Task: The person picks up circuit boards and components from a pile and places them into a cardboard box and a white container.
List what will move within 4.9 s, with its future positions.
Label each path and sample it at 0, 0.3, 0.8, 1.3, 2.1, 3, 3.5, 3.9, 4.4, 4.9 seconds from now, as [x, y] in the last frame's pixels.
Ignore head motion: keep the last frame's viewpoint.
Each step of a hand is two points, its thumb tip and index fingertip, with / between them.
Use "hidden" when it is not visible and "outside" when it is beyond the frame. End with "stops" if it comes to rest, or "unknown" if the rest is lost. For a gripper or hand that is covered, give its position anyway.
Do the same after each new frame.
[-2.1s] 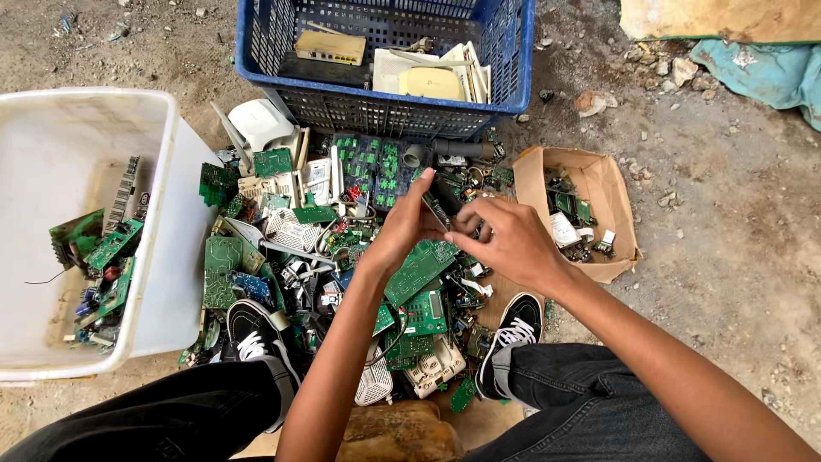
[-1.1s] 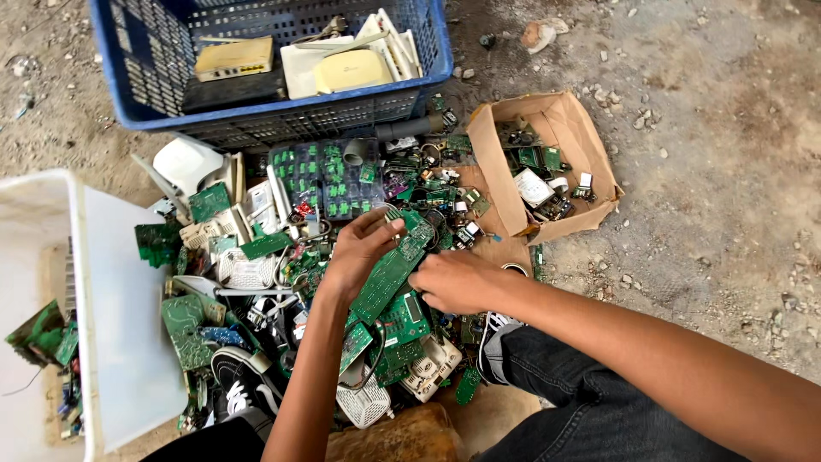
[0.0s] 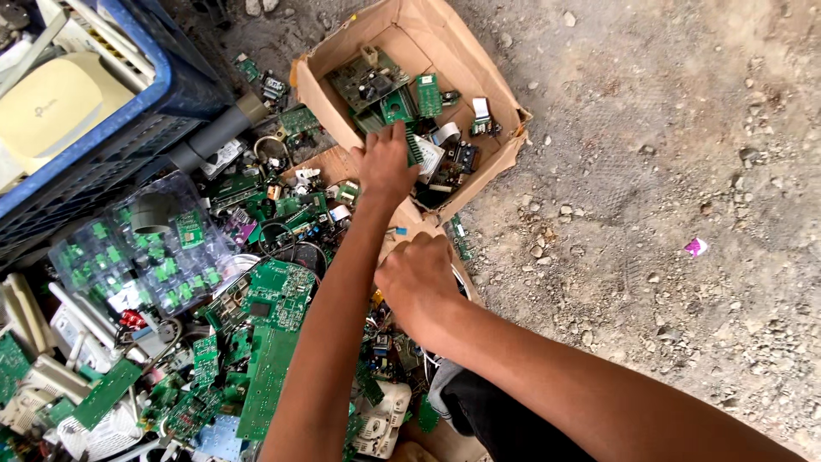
small green board with black connector: [410, 145] [399, 131] [379, 134] stops
small board with metal ports and white tab: hidden hidden hidden hidden hidden hidden hidden [339, 237] outside outside
left hand: [420, 170]/[401, 123] [412, 154]/[386, 110] [352, 225]/[352, 206] [172, 400]/[182, 382] [315, 323]/[317, 316] [361, 259]/[357, 244] [359, 262]/[359, 253] [359, 256]/[353, 247] outside outside
right hand: [411, 289]/[414, 284] [401, 292]/[406, 291] [377, 279]/[375, 280] [302, 378]/[298, 362] [273, 429]/[266, 389] [354, 404]/[345, 396] [338, 406]/[341, 386] [326, 396]/[331, 381] outside outside

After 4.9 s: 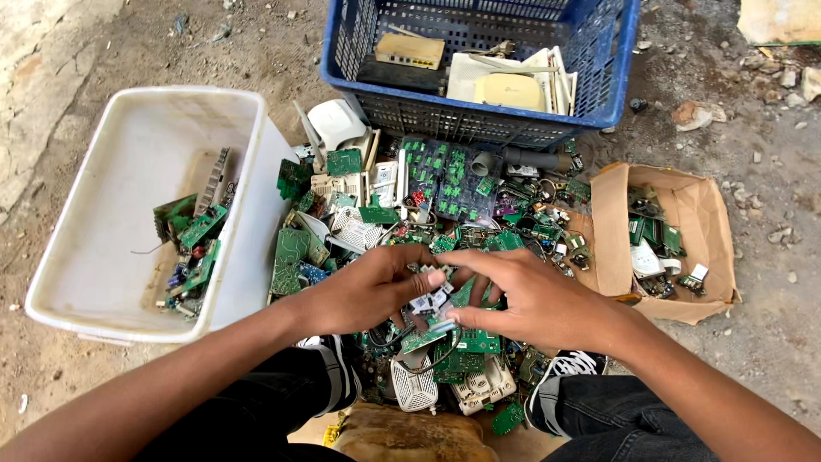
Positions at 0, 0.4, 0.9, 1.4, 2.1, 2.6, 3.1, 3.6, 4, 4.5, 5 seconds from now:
small board with metal ports and white tab: [432, 290] [464, 285] [475, 304] [454, 288] [483, 276] [498, 263] [642, 270] [670, 286] [654, 279] [690, 280] hidden
left hand: [444, 274]/[452, 279] [474, 264]/[477, 262] [489, 296]/[483, 286] [458, 264]/[453, 279] [464, 260]/[461, 329] [479, 265]/[467, 294] [633, 260]/[605, 279] [675, 283]/[650, 293] [663, 281]/[638, 279] [704, 253]/[697, 238] [604, 269]/[594, 281]
right hand: [460, 315]/[441, 263] [494, 293]/[474, 245] [499, 320]/[483, 272] [473, 333]/[462, 244] [492, 269]/[491, 298] [521, 267]/[504, 306] [600, 340]/[606, 356] [663, 335]/[669, 335] [657, 343]/[661, 337] [647, 351]/[645, 345] [655, 328]/[634, 322]

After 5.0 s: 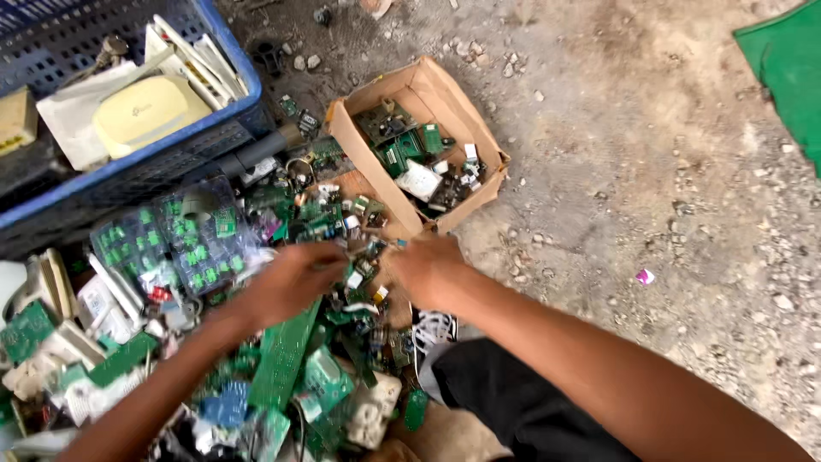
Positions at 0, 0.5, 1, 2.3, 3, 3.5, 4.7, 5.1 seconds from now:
large green circuit board with black chip: [290, 277] [290, 277] [290, 277] [290, 277] [235, 326] outside outside outside
left hand: [343, 268]/[344, 286] outside outside outside outside outside outside outside
right hand: [430, 277]/[414, 280] [304, 277]/[320, 255] [260, 338]/[267, 320] [323, 296]/[264, 274] [279, 328]/[201, 299] outside outside outside/[25, 450]

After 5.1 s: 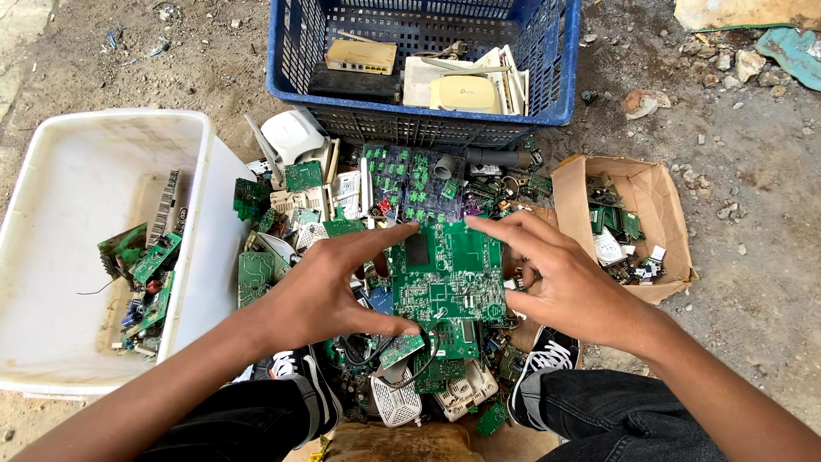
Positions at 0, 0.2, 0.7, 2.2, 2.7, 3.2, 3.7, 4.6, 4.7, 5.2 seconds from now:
large green circuit board with black chip: [448, 272] [448, 265] [430, 289] [148, 257] [143, 267] stops
square green circuit board with red component: hidden hidden hidden hidden hidden hidden hidden [396, 260] [387, 253] [391, 307]
left hand: [412, 337]/[419, 225] [415, 332]/[416, 217] [404, 345]/[401, 250] [183, 278]/[146, 270] [211, 252]/[198, 251] [354, 304]/[362, 277] [374, 347]/[370, 320] [347, 318]/[347, 285] [349, 315]/[347, 283] [340, 319]/[363, 265]
right hand: [508, 290]/[464, 218] [513, 301]/[467, 204] [457, 339]/[439, 223] [187, 258]/[163, 243] [219, 269]/[213, 266] [474, 278]/[473, 277] [477, 271]/[481, 277] [402, 281]/[390, 256] [387, 276]/[382, 252] [389, 336]/[370, 286]

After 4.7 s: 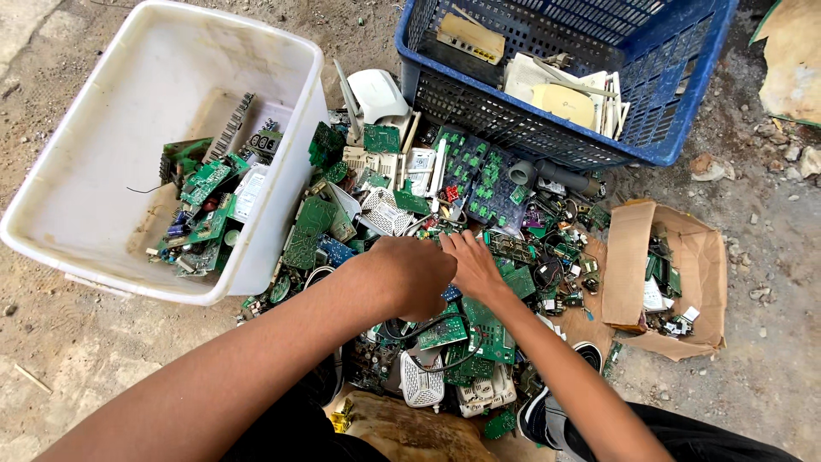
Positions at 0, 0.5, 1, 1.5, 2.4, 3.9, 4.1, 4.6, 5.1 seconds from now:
square green circuit board with red component: [449, 241] [517, 302] [584, 332] [585, 293] [577, 295] [580, 281] [592, 273] [680, 308] [677, 315]
left hand: [438, 294]/[437, 262] [465, 300]/[496, 252] [557, 307]/[595, 285] [547, 280]/[565, 271] [537, 278]/[556, 264] [567, 262]/[582, 255] [565, 273]/[580, 258] [433, 264]/[445, 255] [412, 275]/[423, 273]
right hand: [443, 263]/[444, 238] [510, 330]/[503, 275] [566, 363]/[589, 286] [585, 326]/[599, 266] [582, 334]/[606, 269] [572, 313]/[578, 248] [593, 298]/[594, 243] [673, 320]/[695, 308] [670, 314]/[688, 326]

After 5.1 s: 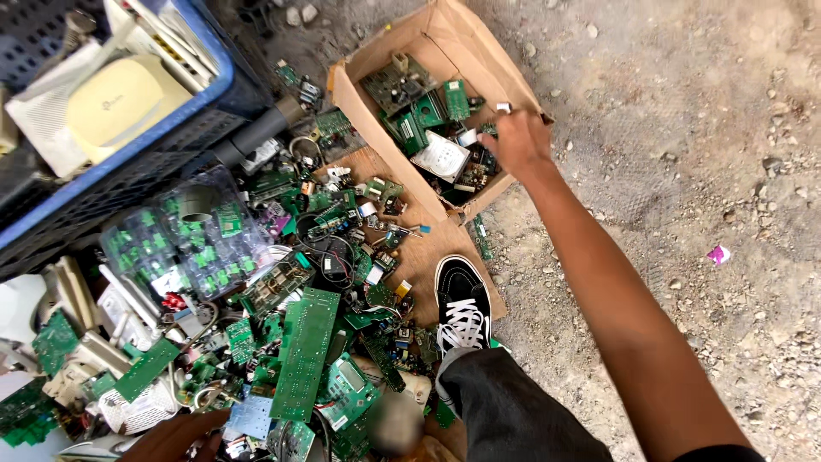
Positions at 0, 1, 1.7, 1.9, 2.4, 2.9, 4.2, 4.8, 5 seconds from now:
small green and yellow power board: [240, 340] [240, 340] [240, 340] [240, 335] [136, 459] outside outside outside outside
left hand: [215, 435]/[230, 411] outside outside outside outside outside outside outside outside
right hand: [481, 140]/[505, 132] outside/[264, 428] [242, 357]/[224, 324] [246, 365]/[230, 311] outside/[98, 441] outside outside outside outside

